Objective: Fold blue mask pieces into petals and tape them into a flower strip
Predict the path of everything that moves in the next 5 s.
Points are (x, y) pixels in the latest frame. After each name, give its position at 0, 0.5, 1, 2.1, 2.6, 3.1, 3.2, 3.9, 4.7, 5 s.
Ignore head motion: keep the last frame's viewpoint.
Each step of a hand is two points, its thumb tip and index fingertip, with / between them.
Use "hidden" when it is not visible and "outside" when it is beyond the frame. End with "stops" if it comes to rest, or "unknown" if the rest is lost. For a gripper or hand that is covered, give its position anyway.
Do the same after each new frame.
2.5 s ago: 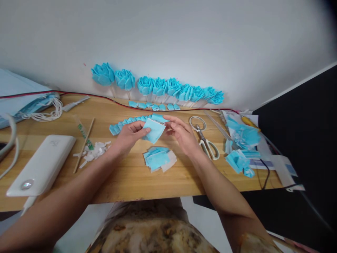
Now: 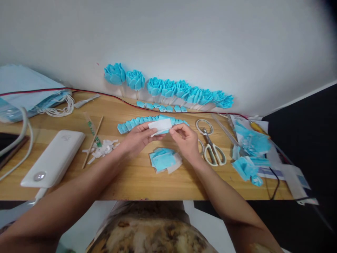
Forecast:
blue and white mask piece: (161, 127) (163, 127) (161, 127) (168, 123) (160, 124) (161, 129) (160, 128) (163, 126) (166, 130) (167, 135)
left hand: (161, 129)/(162, 124) (163, 132)/(164, 121) (160, 130)/(159, 120) (158, 123)/(160, 124) (158, 125)/(156, 131) (162, 131)/(157, 139) (162, 130)/(157, 139) (166, 133)/(160, 142) (167, 134)/(162, 140) (165, 137)/(162, 143)
right hand: (170, 130)/(171, 133) (172, 129)/(174, 132) (181, 123)/(173, 118) (170, 130)/(171, 132) (178, 131)/(179, 115) (166, 138)/(163, 138) (166, 137)/(164, 137) (169, 132)/(168, 125) (166, 135)/(165, 119) (166, 135)/(163, 124)

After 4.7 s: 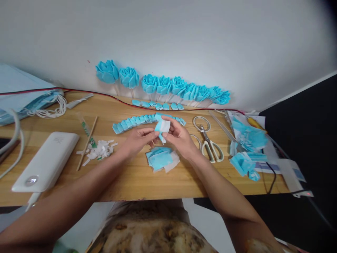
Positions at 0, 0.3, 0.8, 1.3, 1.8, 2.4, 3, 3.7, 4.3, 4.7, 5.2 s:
blue and white mask piece: (162, 129) (163, 133) (162, 131) (162, 132) (158, 136) (159, 137) (160, 133) (158, 129) (158, 130) (159, 133) (159, 133)
left hand: (162, 132)/(159, 139) (161, 135)/(158, 141) (158, 133)/(155, 141) (159, 133)/(157, 138) (157, 132)/(155, 138) (161, 130)/(158, 135) (159, 129)/(155, 137) (156, 127)/(155, 131) (155, 126)/(154, 131) (157, 129)/(156, 135) (158, 129)/(155, 135)
right hand: (162, 134)/(161, 118) (162, 134)/(159, 122) (161, 136)/(159, 122) (162, 135)/(158, 124) (165, 133)/(162, 133) (167, 134)/(161, 135) (162, 131)/(163, 133) (160, 134)/(162, 134) (167, 126)/(164, 123) (159, 133)/(167, 138) (161, 133)/(168, 138)

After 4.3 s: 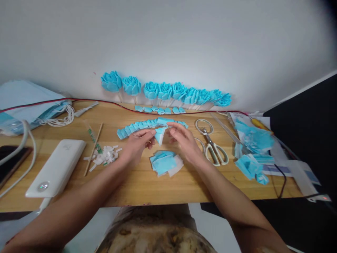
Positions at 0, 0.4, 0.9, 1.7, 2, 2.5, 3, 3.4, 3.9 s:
left hand: (157, 131)/(157, 135) (159, 133)/(158, 140) (161, 134)/(157, 139) (163, 137)/(157, 141) (162, 134)/(160, 138) (163, 137)/(160, 138) stops
right hand: (169, 131)/(166, 127) (162, 137)/(169, 142) (163, 138)/(170, 143) (163, 135)/(171, 141) (163, 137)/(170, 142) (164, 138)/(170, 142) (161, 139)/(169, 144) (163, 136)/(164, 137) (168, 132)/(165, 130)

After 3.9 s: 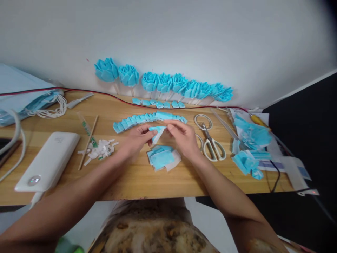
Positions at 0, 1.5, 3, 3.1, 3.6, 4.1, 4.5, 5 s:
right hand: (167, 126)/(163, 124) (159, 132)/(162, 128) (162, 136)/(160, 134) (158, 139)/(157, 135) (159, 135)/(159, 137) (159, 133)/(162, 136) stops

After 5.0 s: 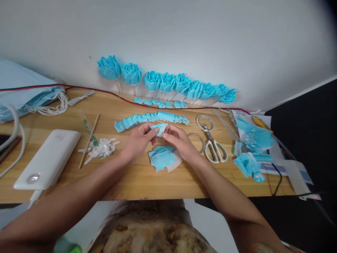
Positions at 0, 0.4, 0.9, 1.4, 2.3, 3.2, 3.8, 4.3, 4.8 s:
left hand: (160, 128)/(158, 131) (161, 130)/(158, 134) (165, 133)/(159, 134) (162, 129)/(157, 133) (162, 130)/(156, 134) (159, 129)/(155, 132) (160, 130)/(156, 132) (161, 130)/(156, 132) (160, 133)/(159, 133)
right hand: (163, 133)/(165, 135) (163, 132)/(162, 125) (163, 135)/(160, 124) (172, 126)/(165, 121) (167, 131)/(161, 130) (164, 134)/(158, 132) (161, 132)/(164, 128) (161, 134)/(164, 135) (163, 134)/(167, 135)

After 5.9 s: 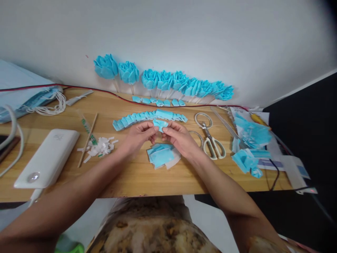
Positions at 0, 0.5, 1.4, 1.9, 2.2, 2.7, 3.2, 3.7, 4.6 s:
blue and white mask piece: (160, 125) (159, 127) (158, 127) (159, 131) (158, 129) (158, 131) (158, 132) (158, 128) (161, 125)
right hand: (162, 129)/(164, 130) (168, 125)/(164, 118) (170, 128)/(163, 123) (166, 131)/(159, 133) (172, 128)/(164, 124) (167, 131)/(161, 131) (167, 132)/(163, 130) (167, 127)/(165, 118) (164, 131)/(171, 135)

